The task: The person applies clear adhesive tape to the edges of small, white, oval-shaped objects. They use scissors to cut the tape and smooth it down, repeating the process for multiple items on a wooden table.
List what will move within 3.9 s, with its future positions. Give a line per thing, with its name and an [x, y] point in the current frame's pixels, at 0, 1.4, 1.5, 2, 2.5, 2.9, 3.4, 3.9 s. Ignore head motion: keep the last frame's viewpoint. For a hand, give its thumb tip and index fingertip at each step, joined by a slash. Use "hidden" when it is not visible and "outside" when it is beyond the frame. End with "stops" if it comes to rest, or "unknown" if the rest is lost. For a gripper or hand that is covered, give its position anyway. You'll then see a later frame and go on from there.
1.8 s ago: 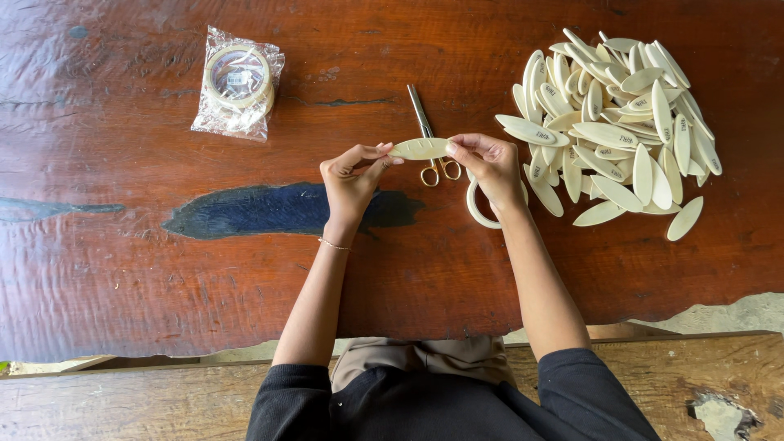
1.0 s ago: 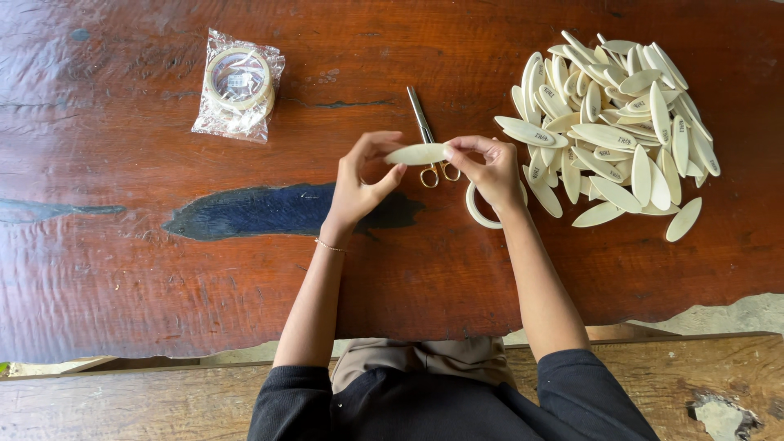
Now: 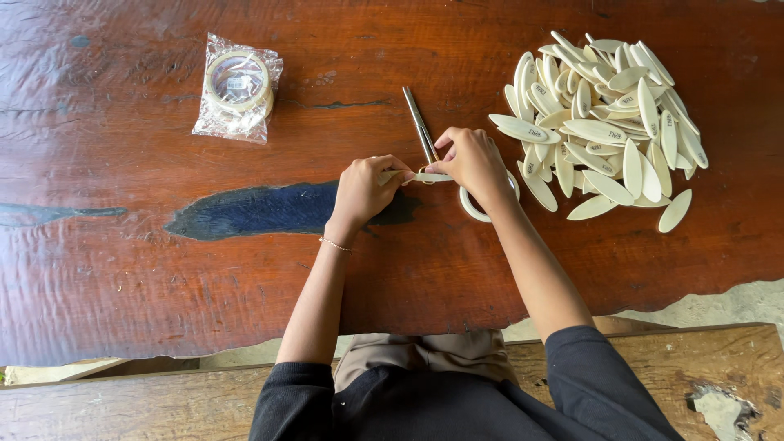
cream oval wooden piece: [396, 178] [394, 176] [395, 177] [396, 178] [373, 165] [365, 161] [383, 148] [401, 152]
gold-handled steel scissors: [424, 137] [432, 239] [426, 236] [411, 222] [401, 220] [395, 215] [391, 217] [397, 228]
left hand: [409, 174]/[409, 171] [406, 171]/[406, 173] [405, 170]/[406, 174] [404, 172]/[405, 176] [383, 143]/[388, 149] [370, 136]/[370, 126] [364, 134]/[349, 117] [381, 141]/[369, 127]
right hand: [430, 166]/[437, 149] [429, 263]/[425, 285] [417, 258]/[419, 280] [394, 251]/[400, 263] [389, 249]/[403, 262] [406, 246]/[413, 239] [408, 251]/[414, 239] [410, 160]/[410, 152]

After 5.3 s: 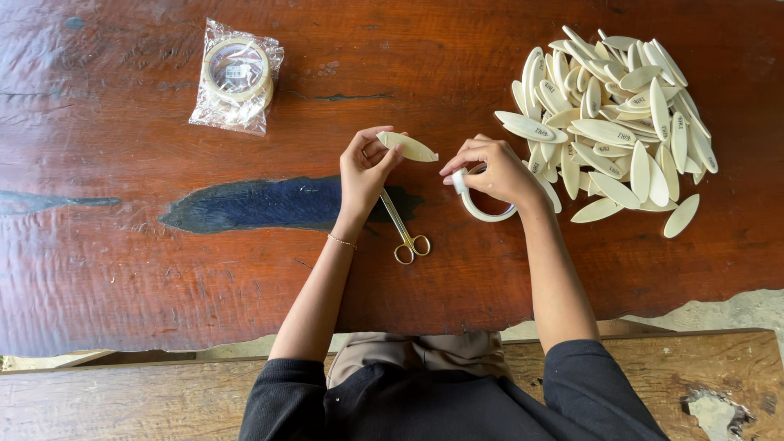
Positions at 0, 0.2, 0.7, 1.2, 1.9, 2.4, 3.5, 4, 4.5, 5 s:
cream oval wooden piece: [408, 147] [415, 151] [415, 156] [423, 160] [434, 168] stops
roll of cream tape: [489, 194] [489, 194] [490, 193] [487, 197] [474, 201] stops
left hand: [401, 145]/[390, 126] [405, 146]/[400, 129] [404, 148]/[403, 132] [411, 150]/[414, 134] [424, 160]/[432, 149] stops
right hand: [453, 181]/[445, 173] [442, 177]/[439, 174] [462, 178]/[448, 164] [435, 170]/[436, 172] [429, 160]/[432, 164] [430, 160]/[433, 163] [428, 160]/[431, 163] [434, 162]/[436, 169] stops

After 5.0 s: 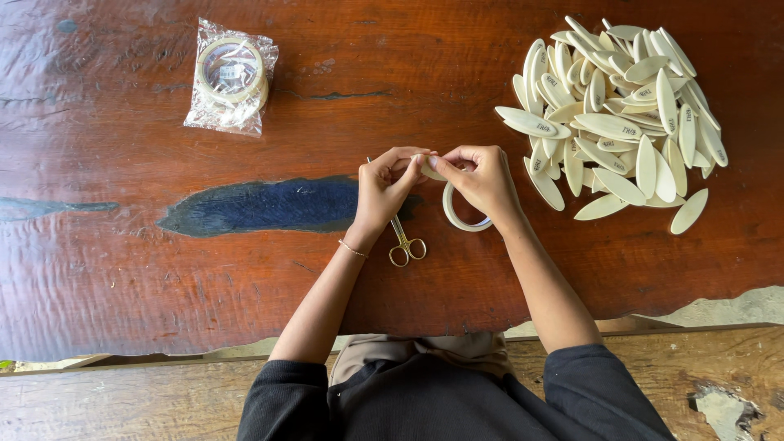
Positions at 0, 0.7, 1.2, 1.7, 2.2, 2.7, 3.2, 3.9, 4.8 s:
left hand: [423, 155]/[429, 152] [427, 156]/[428, 150] [426, 158]/[427, 149] [427, 158]/[428, 150] [428, 159]/[427, 148] [426, 161]/[413, 134] [424, 159]/[404, 129] [423, 160]/[404, 137] [423, 161]/[407, 135]

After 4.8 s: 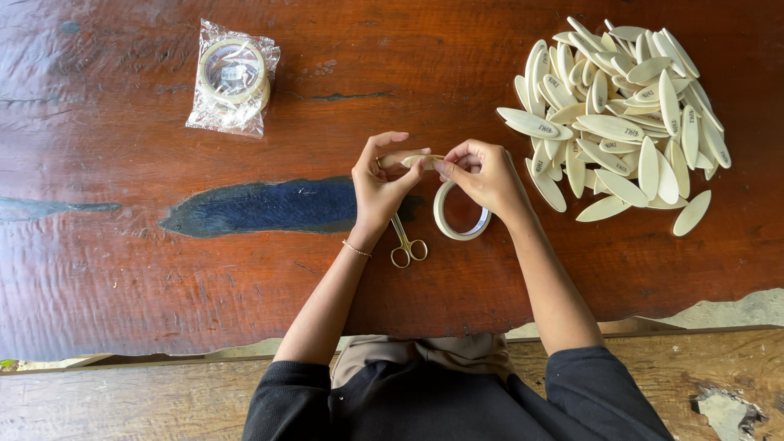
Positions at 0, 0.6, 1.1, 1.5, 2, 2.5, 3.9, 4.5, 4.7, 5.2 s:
cream oval wooden piece: [425, 162] [422, 161] [421, 159] [411, 151] [405, 138] [411, 145] [414, 155] [418, 150] [418, 151] [413, 154]
roll of cream tape: [462, 208] [460, 204] [459, 201] [452, 184] [437, 162] [464, 149] [464, 141] [475, 140] stops
left hand: [424, 162]/[409, 136] [421, 157]/[399, 133] [421, 156]/[402, 133] [428, 146]/[428, 142] [407, 135]/[405, 123] [415, 141]/[419, 128] [422, 153]/[432, 126] [417, 149]/[428, 137] stops
right hand: [437, 165]/[441, 166] [438, 159]/[436, 154] [435, 158]/[435, 153] [434, 150]/[431, 145] [423, 194]/[431, 185] [447, 160]/[442, 147] [444, 171]/[427, 163] [453, 165]/[437, 153] [453, 163]/[437, 152] [450, 166]/[432, 155]

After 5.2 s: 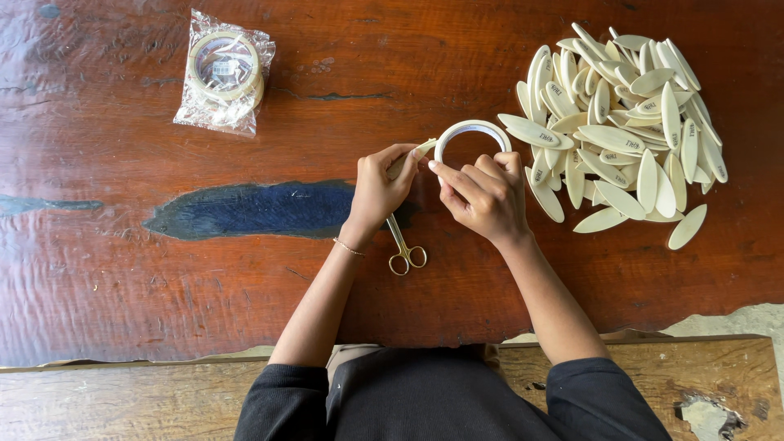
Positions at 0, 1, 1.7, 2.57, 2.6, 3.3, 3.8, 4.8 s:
cream oval wooden piece: [410, 159] [407, 159] [409, 158] [408, 170] [408, 170] [401, 184] [397, 190] [389, 199]
roll of cream tape: [473, 152] [469, 155] [470, 156] [463, 158] [463, 158] [476, 146] [452, 149] [452, 149]
gold-handled steel scissors: [397, 235] [397, 235] [397, 235] [397, 235] [397, 235] [397, 235] [403, 226] [461, 234]
left hand: [417, 151]/[424, 148] [421, 154]/[423, 153] [424, 152]/[427, 150] [423, 155]/[430, 154] [423, 154]/[430, 154] [422, 165]/[423, 166] [419, 166]/[419, 169] [402, 170]/[400, 166]
right hand: [449, 175]/[431, 164] [444, 180]/[427, 167] [444, 180]/[429, 169] [440, 184]/[426, 178] [440, 184]/[426, 179] [452, 162]/[453, 152] [416, 259]/[418, 240] [459, 271]/[454, 268]

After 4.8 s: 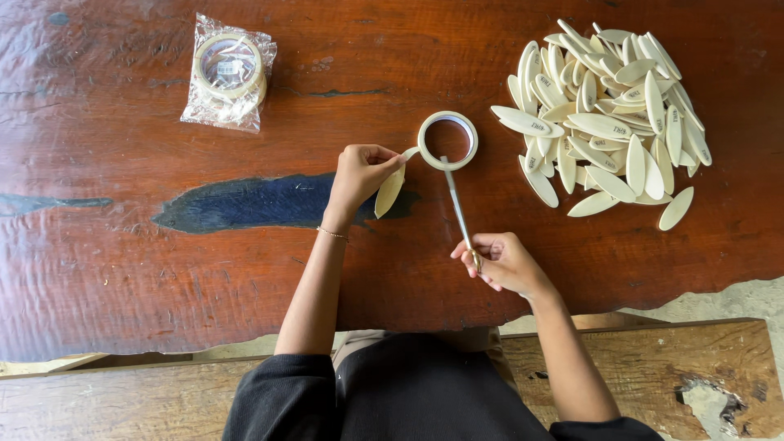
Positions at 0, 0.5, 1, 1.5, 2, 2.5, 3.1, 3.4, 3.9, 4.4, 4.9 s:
cream oval wooden piece: [390, 190] [394, 189] [393, 181] [398, 149] [418, 143] [419, 148] [412, 155] [415, 155] [418, 156] stops
gold-handled steel scissors: [461, 220] [420, 212] [415, 213] [403, 204] [409, 210] stops
left hand: [401, 161]/[400, 159] [399, 160]/[397, 161] [399, 152]/[399, 154] [380, 119]/[382, 121] [412, 132]/[410, 112] [424, 145]/[413, 120] [415, 139]/[406, 130] [416, 133]/[412, 124] [419, 128]/[419, 122] [421, 134]/[420, 127] [421, 138]/[420, 131]
right hand: [460, 257]/[454, 255] [417, 242]/[419, 257] [411, 241]/[420, 251] [424, 236]/[427, 221] [423, 156]/[417, 159] [421, 163]/[416, 168] [415, 168]/[412, 172] [418, 167]/[415, 172] [421, 166]/[421, 173] [418, 168]/[425, 182] [408, 187]/[426, 184]

